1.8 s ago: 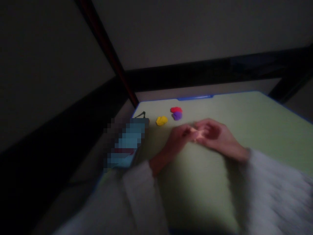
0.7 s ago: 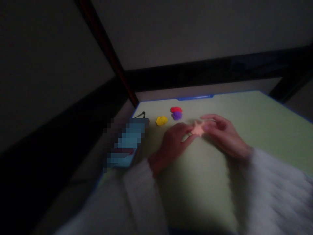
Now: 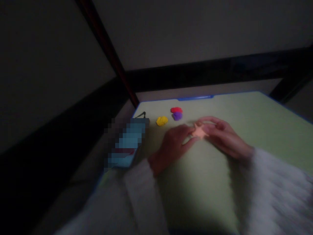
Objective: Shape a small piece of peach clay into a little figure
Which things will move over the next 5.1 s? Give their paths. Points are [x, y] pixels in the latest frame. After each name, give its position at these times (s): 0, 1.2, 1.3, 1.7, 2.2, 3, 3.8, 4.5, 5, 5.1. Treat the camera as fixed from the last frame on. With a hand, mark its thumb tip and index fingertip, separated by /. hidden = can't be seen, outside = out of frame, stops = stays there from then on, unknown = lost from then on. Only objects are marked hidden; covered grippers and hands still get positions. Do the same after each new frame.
left hand: [197, 139]/[196, 132] [198, 137]/[196, 134] [198, 137]/[194, 135] [195, 133]/[195, 131] [193, 129]/[191, 128] [194, 132]/[194, 131] [197, 131]/[196, 129] [193, 129]/[189, 127] [195, 130]/[189, 126] [194, 130]/[185, 123]
right hand: [203, 129]/[201, 122] [201, 136]/[199, 120] [201, 136]/[199, 120] [202, 134]/[200, 118] [200, 134]/[198, 124] [198, 137]/[197, 130] [197, 133]/[202, 130] [196, 134]/[200, 135] [200, 133]/[198, 135] [199, 134]/[197, 133]

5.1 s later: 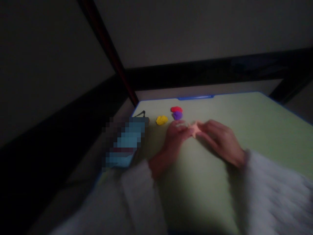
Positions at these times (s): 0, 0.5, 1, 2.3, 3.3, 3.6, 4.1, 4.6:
left hand: [195, 130]/[186, 123] [196, 131]/[185, 122] [195, 129]/[185, 123] [199, 132]/[190, 126] [198, 135]/[197, 134] [198, 138]/[196, 137] [199, 135]/[195, 138] [195, 131]/[194, 142]
right hand: [200, 134]/[197, 133] [200, 135]/[199, 134] [200, 135]/[198, 134] [199, 129]/[200, 133] [202, 129]/[212, 131] [201, 133]/[210, 130] stops

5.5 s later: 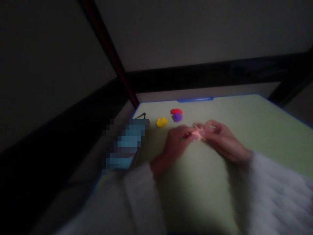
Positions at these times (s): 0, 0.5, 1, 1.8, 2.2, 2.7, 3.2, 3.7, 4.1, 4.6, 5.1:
right hand: [201, 133]/[208, 132] [198, 135]/[209, 134] [201, 130]/[209, 133] [198, 131]/[210, 135] [201, 128]/[210, 132] [200, 132]/[204, 131] [199, 133]/[202, 129] [197, 134]/[201, 128] [203, 128]/[204, 129] [206, 127]/[203, 127] [203, 128]/[202, 129]

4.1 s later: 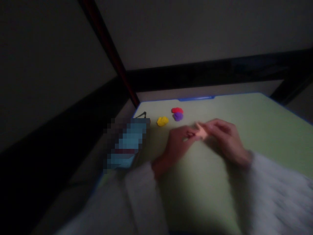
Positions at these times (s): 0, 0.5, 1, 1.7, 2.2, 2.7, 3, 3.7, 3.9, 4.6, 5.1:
left hand: [200, 138]/[198, 136] [198, 137]/[197, 135] [198, 138]/[197, 135] [198, 137]/[194, 133] [195, 132]/[191, 128] [196, 131]/[200, 138] [196, 132]/[199, 141] [198, 134]/[199, 143] [197, 137]/[196, 138] [194, 137]/[194, 141] [197, 134]/[197, 133]
right hand: [203, 128]/[204, 129] [207, 127]/[203, 127] [203, 128]/[202, 128] [201, 129]/[201, 129] [201, 133]/[198, 124] [199, 133]/[197, 124] [199, 133]/[198, 123] [203, 128]/[200, 122] [203, 131]/[202, 122] [200, 136]/[200, 131] [203, 132]/[201, 126]

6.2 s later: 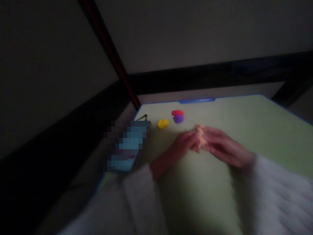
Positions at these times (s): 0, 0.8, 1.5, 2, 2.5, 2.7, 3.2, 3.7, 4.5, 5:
peach clay piece: [201, 137] [201, 136] [201, 136] [199, 136] [198, 137] [198, 137] [199, 135] [200, 130] [202, 138] [206, 136]
left hand: [199, 133]/[196, 146] [199, 134]/[195, 143] [197, 133]/[194, 142] [197, 135]/[194, 145] [196, 131]/[193, 145] [197, 131]/[194, 145] [200, 134]/[195, 145] [193, 129]/[195, 140] [198, 141]/[198, 144] [199, 136]/[199, 143]
right hand: [202, 138]/[198, 129] [201, 138]/[200, 132] [202, 136]/[197, 129] [200, 138]/[197, 129] [199, 140]/[197, 134] [198, 140]/[198, 134] [200, 136]/[198, 133] [205, 130]/[208, 129] [203, 139]/[200, 131] [206, 138]/[204, 133]

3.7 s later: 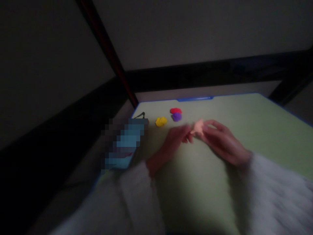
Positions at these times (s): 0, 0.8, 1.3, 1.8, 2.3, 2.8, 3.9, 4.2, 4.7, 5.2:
peach clay piece: [198, 128] [200, 136] [203, 134] [202, 135] [201, 136] [200, 135] [201, 136] [200, 133] [199, 135] [200, 135]
left hand: [191, 127]/[192, 138] [196, 138]/[196, 142] [197, 134]/[197, 141] [197, 133]/[196, 144] [197, 134]/[196, 146] [196, 134]/[196, 145] [196, 136]/[194, 146] [193, 130]/[193, 139] [199, 139]/[197, 142] [196, 134]/[195, 141]
right hand: [202, 128]/[206, 126] [200, 136]/[198, 129] [203, 135]/[201, 130] [203, 138]/[202, 133] [201, 139]/[200, 134] [201, 137]/[201, 132] [201, 136]/[197, 129] [202, 130]/[199, 127] [199, 135]/[198, 133] [200, 132]/[196, 128]

